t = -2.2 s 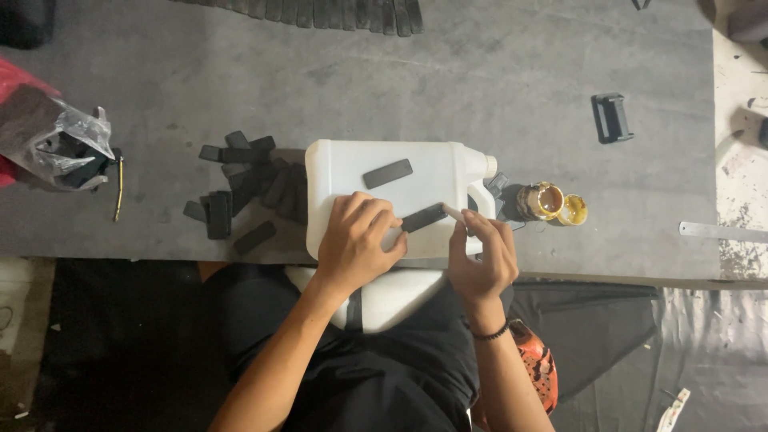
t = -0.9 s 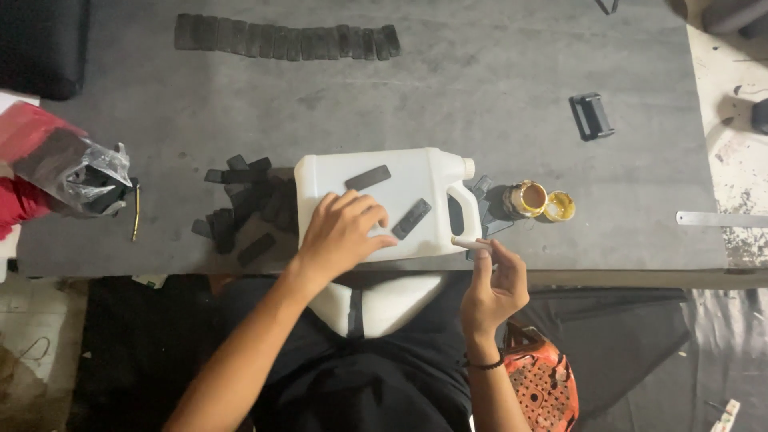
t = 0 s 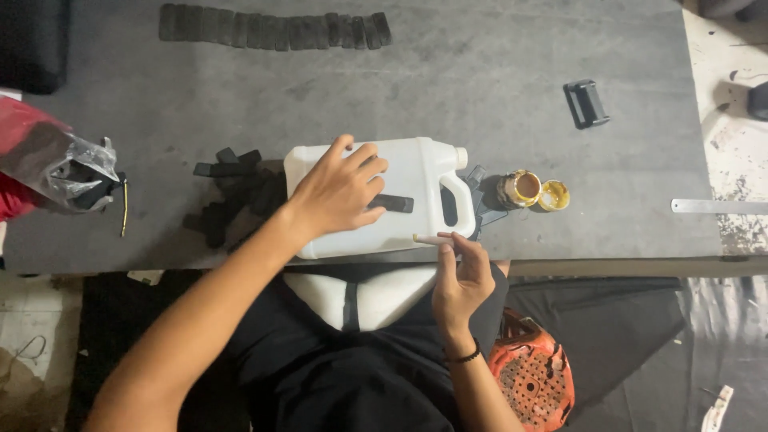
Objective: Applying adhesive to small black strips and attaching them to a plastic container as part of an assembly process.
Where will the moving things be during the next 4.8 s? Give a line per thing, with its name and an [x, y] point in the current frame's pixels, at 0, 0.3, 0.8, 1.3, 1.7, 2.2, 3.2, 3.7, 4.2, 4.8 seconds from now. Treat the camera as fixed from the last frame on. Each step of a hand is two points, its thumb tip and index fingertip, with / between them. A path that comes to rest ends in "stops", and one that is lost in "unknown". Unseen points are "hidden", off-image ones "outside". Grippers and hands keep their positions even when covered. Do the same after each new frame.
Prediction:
white glue applicator stick: [432, 240] [440, 231] [534, 205] [555, 189] [562, 186] [540, 212] [424, 205] [422, 205] [408, 204] [420, 208]
left hand: [380, 207]/[368, 191] [384, 213]/[369, 204] [386, 219]/[381, 194] [390, 211]/[386, 199] [386, 211]/[381, 199] [384, 216]/[387, 202] [384, 220]/[378, 206] stops
right hand: [443, 243]/[453, 233] [450, 235]/[460, 227] [543, 214]/[552, 208] [555, 193]/[565, 187] [563, 191]/[574, 185] [546, 215]/[551, 212] [430, 207]/[439, 198] [431, 211]/[431, 201] [416, 207]/[415, 199] [430, 212]/[430, 206]

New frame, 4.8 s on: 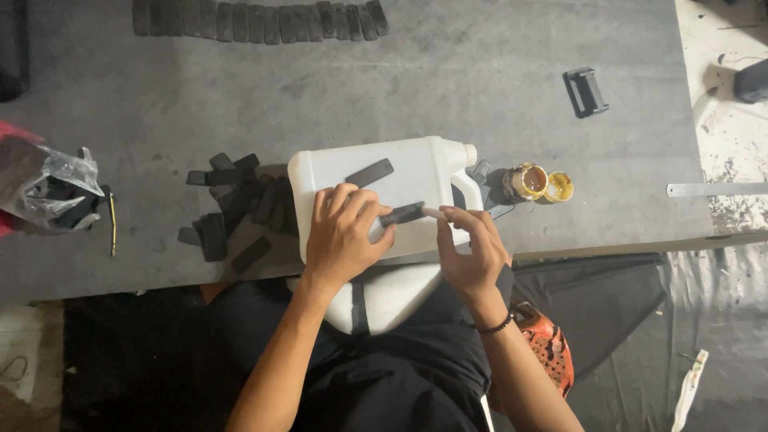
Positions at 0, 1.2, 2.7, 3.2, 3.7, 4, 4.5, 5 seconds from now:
white glue applicator stick: [434, 214] [462, 220] hidden hidden [408, 255] [410, 234] [420, 191] [428, 182]
small black strip: [403, 214] [414, 190] [400, 18] [397, 30] [396, 23] stops
left hand: [395, 224]/[385, 214] [411, 203]/[404, 190] [418, 43]/[390, 24] [404, 43]/[401, 11] [407, 43]/outside [397, 38]/outside [390, 22]/outside [320, 158]/[324, 170]
right hand: [444, 216]/[445, 211] [473, 219]/[480, 211] unknown

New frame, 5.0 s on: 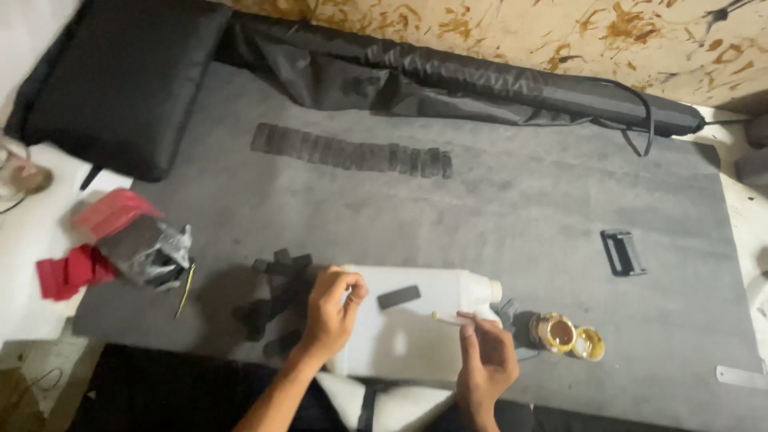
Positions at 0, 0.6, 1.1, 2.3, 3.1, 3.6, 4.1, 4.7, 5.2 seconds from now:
white glue applicator stick: [451, 319] [440, 362] [521, 384] [580, 342] [586, 340] [608, 351] [577, 362] [705, 391] [488, 363]
small black strip: [398, 296] [398, 295] [422, 333] stops
left hand: [361, 285]/[362, 292] [391, 309]/[387, 295] [421, 351]/[416, 329] [427, 354]/[423, 329] [428, 351]/[423, 328] [427, 352]/[423, 329] [426, 354]/[424, 328] [422, 353]/[420, 328] [418, 351]/[411, 335]
right hand: [466, 328]/[474, 322] [457, 372]/[465, 364] [536, 394]/[533, 386] [585, 353]/[600, 352] [586, 343]/[592, 344] [621, 361]/[636, 359] [590, 358]/[600, 354] [735, 420]/[737, 411] [508, 371]/[519, 363]

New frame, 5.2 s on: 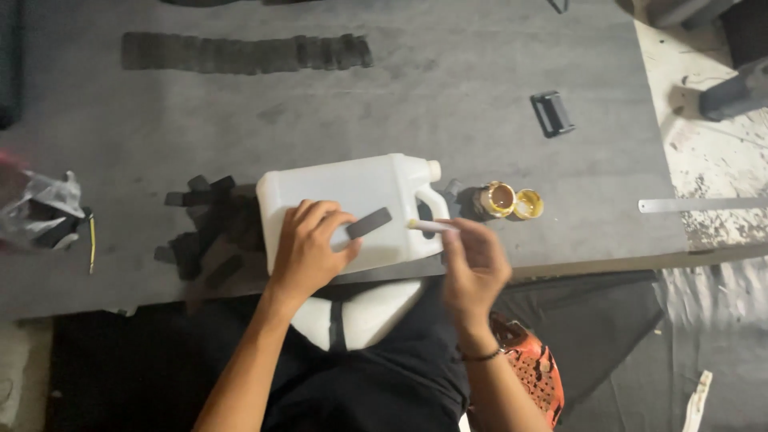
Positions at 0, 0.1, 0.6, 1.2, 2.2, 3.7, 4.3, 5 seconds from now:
white glue applicator stick: [430, 226] [397, 225] [370, 229] [375, 225] [381, 204] [521, 200] [548, 204] [602, 208]
right hand: [449, 227]/[459, 217] [410, 229]/[420, 219] [382, 232]/[377, 225] [390, 229]/[385, 224] [392, 208]/[383, 204] [524, 205]/[533, 203] [553, 209]/[564, 207] [619, 216]/[631, 213]

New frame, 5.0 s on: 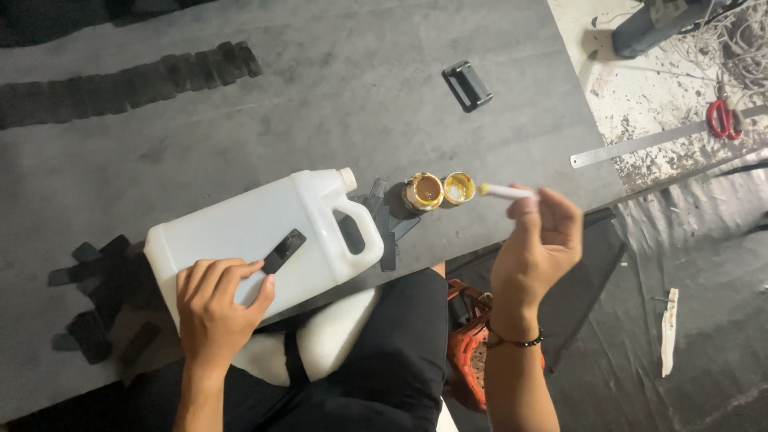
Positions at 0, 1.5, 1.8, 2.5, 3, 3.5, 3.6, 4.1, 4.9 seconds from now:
white glue applicator stick: [506, 192] [289, 246] [282, 234] [291, 241] [284, 242] [275, 253] [264, 266] [258, 278] [272, 236]
small black strip: [283, 251] [260, 256] [260, 254] [257, 254] stops
right hand: [524, 198]/[535, 192] [302, 248]/[294, 246] [295, 233]/[286, 229] [305, 242]/[299, 239] [301, 245]/[292, 241] [289, 253]/[284, 251] [277, 264]/[271, 261] [275, 273]/[264, 275] [290, 237]/[279, 235]

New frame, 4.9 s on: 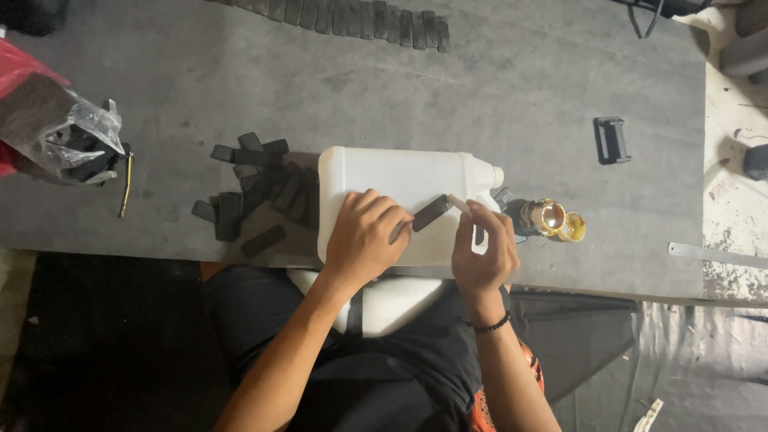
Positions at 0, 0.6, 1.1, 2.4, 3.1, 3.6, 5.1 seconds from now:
white glue applicator stick: [458, 204] [438, 220] [426, 230] [432, 222] [441, 219] [434, 226] [447, 224]
left hand: [413, 224]/[408, 223] [410, 222]/[405, 225] [398, 223]/[406, 225] [375, 219]/[391, 220] [386, 221]/[400, 218] stops
right hand: [470, 211]/[470, 206] [448, 225]/[448, 220] [439, 235]/[440, 231] [444, 227]/[447, 222] [451, 223]/[457, 219] [445, 232]/[445, 226] [457, 229]/[455, 224]

